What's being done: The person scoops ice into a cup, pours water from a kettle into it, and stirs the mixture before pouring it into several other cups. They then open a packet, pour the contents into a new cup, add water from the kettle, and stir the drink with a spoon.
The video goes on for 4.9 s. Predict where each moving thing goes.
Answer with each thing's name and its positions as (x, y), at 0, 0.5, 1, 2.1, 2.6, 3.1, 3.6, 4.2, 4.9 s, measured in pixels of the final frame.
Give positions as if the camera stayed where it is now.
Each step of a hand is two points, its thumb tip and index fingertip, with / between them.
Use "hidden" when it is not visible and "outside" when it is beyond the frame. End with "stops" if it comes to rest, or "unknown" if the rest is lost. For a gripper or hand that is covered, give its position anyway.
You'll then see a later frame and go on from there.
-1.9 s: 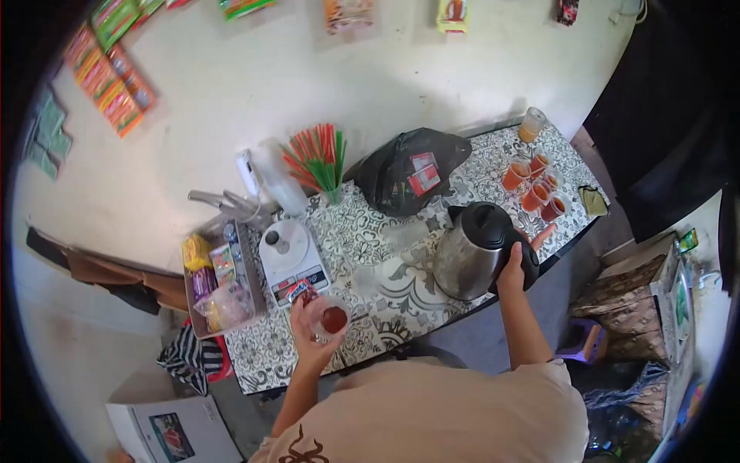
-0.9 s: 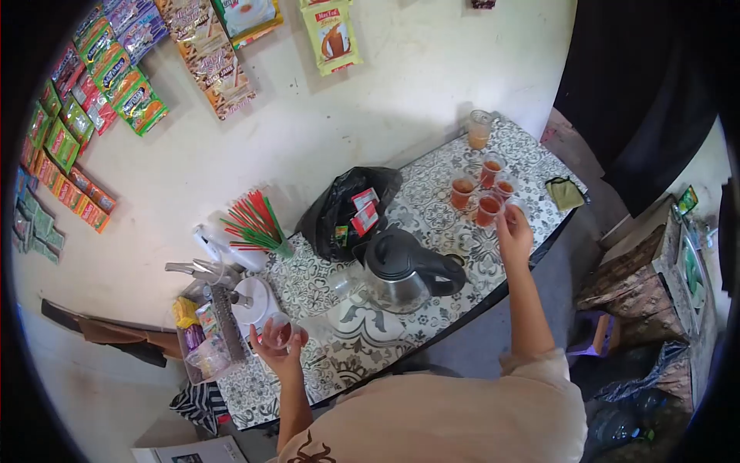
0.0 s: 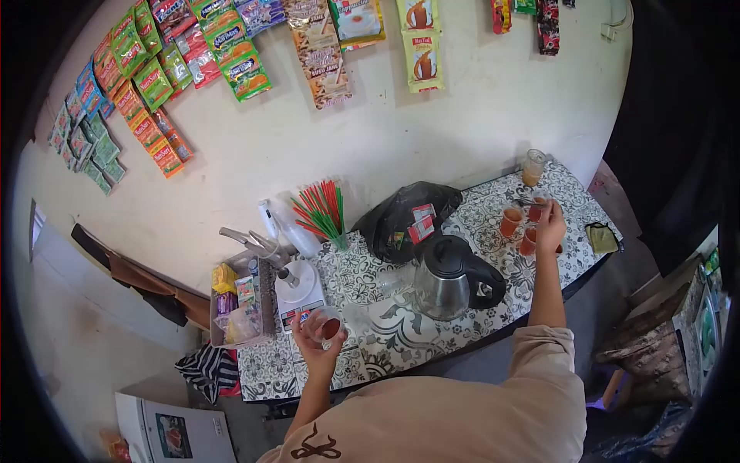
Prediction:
clear plastic cup of dark red drink: (325, 325) (305, 332) (231, 367) (205, 441) outside outside outside (142, 412) (141, 379)
metal spoon: (532, 204) (502, 213) (205, 371) hidden hidden outside outside (178, 373) (193, 374)
left hand: (343, 336)/(298, 314) (321, 345)/(280, 314) (244, 381)/(209, 347) (223, 450)/(179, 419) outside outside outside (150, 416)/(133, 407) (144, 387)/(137, 369)
right hand: (550, 203)/(549, 201) (549, 221)/(540, 219) (219, 377)/(208, 374) (194, 449)/(189, 449) outside outside outside (179, 365)/(182, 365) (197, 375)/(196, 372)

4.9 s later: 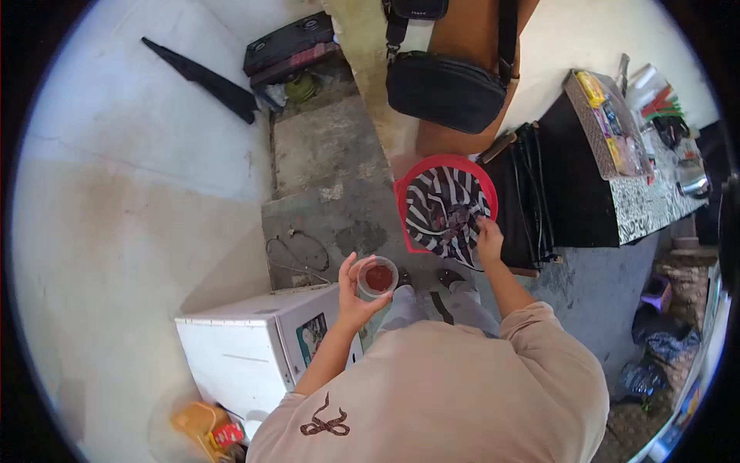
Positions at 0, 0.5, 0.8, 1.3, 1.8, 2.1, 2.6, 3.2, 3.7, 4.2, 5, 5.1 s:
clear plastic cup of dark red drink: (377, 277) (408, 263) (425, 265) (434, 268) (435, 258) (444, 251) (426, 263) (410, 277) (435, 277) (455, 275) (435, 270) (422, 274)
metal spoon: (465, 225) (462, 228) (460, 230) (458, 232) (466, 230) (473, 234) (467, 225) (468, 234) (469, 240) (489, 258) (442, 272) (434, 274)
left hand: (392, 296)/(355, 253) (414, 286)/(395, 234) (428, 286)/(416, 239) (443, 288)/(419, 242) (447, 272)/(417, 240) (458, 260)/(428, 236) (441, 270)/(406, 253) (425, 285)/(390, 268) (444, 289)/(431, 262) (461, 289)/(455, 260) (442, 284)/(431, 255) (431, 287)/(418, 262)
right hand: (483, 225)/(480, 219) (467, 236)/(467, 228) (463, 238)/(459, 228) (468, 234)/(466, 233) (488, 232)/(483, 230) (502, 236)/(495, 234) (485, 225)/(480, 219) (461, 231)/(457, 231) (480, 238)/(475, 237) (513, 265)/(507, 263) (483, 241)/(481, 231) (478, 251)/(472, 244)

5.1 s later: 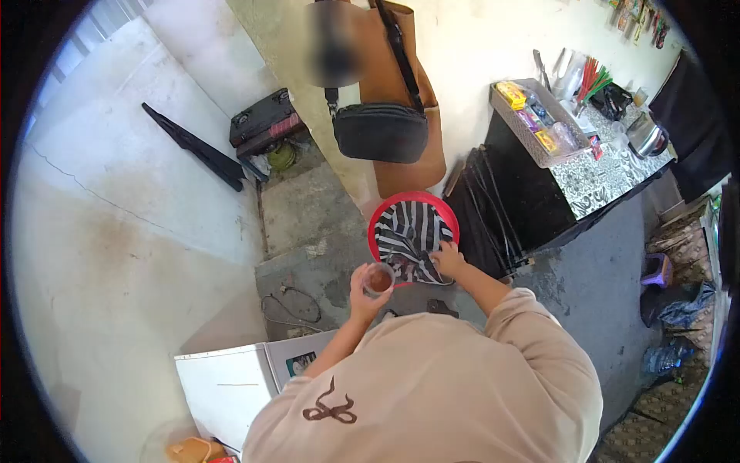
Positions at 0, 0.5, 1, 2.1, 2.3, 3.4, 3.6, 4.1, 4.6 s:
clear plastic cup of dark red drink: (378, 279) (354, 308) (340, 307) (393, 273) (396, 270) (373, 286) (374, 284) (380, 279) (381, 270)
metal spoon: (394, 283) (354, 292) (341, 300) (400, 262) (402, 268) (425, 246) (425, 248) (426, 252) (415, 242)
left hand: (390, 290)/(372, 268) (370, 315)/(337, 298) (356, 313)/(323, 298) (404, 285)/(389, 256) (409, 282)/(392, 254) (381, 299)/(365, 273) (382, 298)/(367, 270) (389, 293)/(375, 265) (391, 282)/(373, 255)
right hand: (437, 262)/(431, 258) (430, 240)/(427, 228) (417, 230)/(425, 217) (406, 262)/(400, 255) (413, 267)/(405, 266) (433, 242)/(431, 241) (426, 238)/(425, 238) (444, 248)/(440, 247) (447, 239)/(440, 241)

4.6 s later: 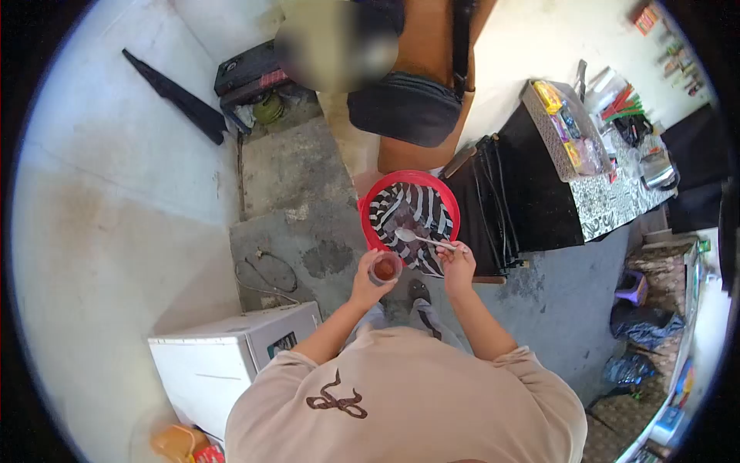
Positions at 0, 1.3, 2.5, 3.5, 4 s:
clear plastic cup of dark red drink: (385, 269) (352, 303) (392, 279) (498, 269) (598, 377)
metal spoon: (424, 240) (421, 234) (434, 239) (534, 279) (608, 402)
left hand: (395, 282)/(378, 251) (369, 309)/(333, 297) (406, 290)/(377, 267) (495, 286)/(502, 245) (587, 387)/(612, 365)
right hand: (461, 243)/(452, 243) (430, 230)/(426, 226) (457, 233)/(451, 234) (552, 304)/(544, 298) (596, 414)/(603, 413)

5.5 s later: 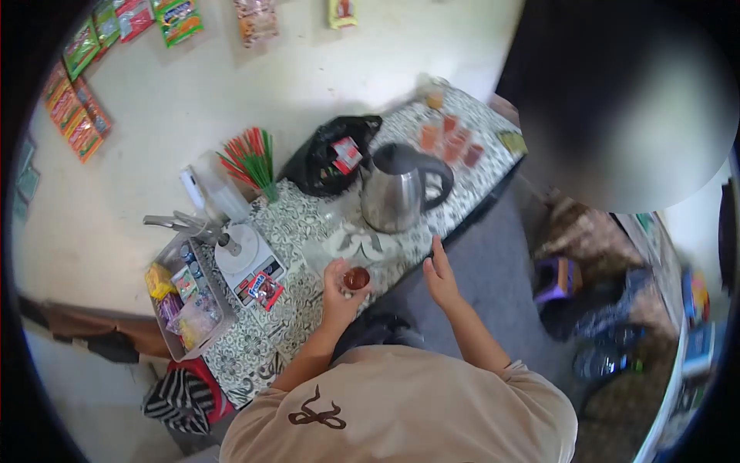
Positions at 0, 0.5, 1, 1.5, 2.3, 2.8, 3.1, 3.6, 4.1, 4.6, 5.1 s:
steel electric kettle with black handle: (398, 190) (394, 186) (441, 188) (435, 227) (408, 234) (405, 237) (403, 236) (406, 238) (412, 232) (426, 207) (391, 186)
clear plastic cup of dark red drink: (355, 279) (362, 242) (357, 246) (351, 245) (344, 251) (344, 251) (344, 250) (347, 251) (349, 247) (359, 245) (370, 244)
left hand: (368, 289)/(339, 261) (376, 253)/(338, 237) (380, 259)/(334, 237) (370, 261)/(338, 232) (365, 263)/(340, 234) unknown
right hand: (424, 259)/(435, 238) (418, 171)/(417, 154) (476, 159)/(480, 133) (446, 209)/(458, 162) (403, 224)/(425, 165) (400, 227)/(425, 167) (397, 228)/(425, 166) (402, 229)/(423, 167) (427, 215)/(461, 167) (449, 199)/(477, 181) (397, 189)/(414, 175)

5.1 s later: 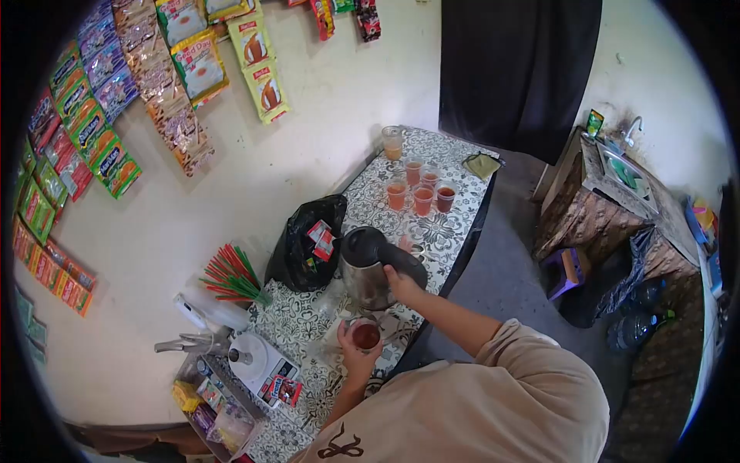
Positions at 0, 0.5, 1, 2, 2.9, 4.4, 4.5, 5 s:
clear plastic cup of dark red drink: (365, 336) (391, 330) (459, 260) (400, 210) stops
metal spoon: (391, 336) (412, 320) (482, 239) (517, 182) (507, 154) (298, 279) (306, 271) (340, 332)
left hand: (383, 343)/(344, 322) (409, 337)/(375, 311) (476, 267)/(450, 241) (414, 205)/(383, 203) (467, 278)/(457, 270) (292, 406)/(272, 413) (294, 406)/(273, 416) (292, 382)/(268, 408)
right hand: (378, 269)/(390, 247) (432, 299)/(406, 293) (489, 235)/(482, 235) (542, 185)/(537, 185) (534, 152)/(527, 149) (344, 279)/(335, 266) (357, 268)/(348, 259) (371, 343)/(366, 342)

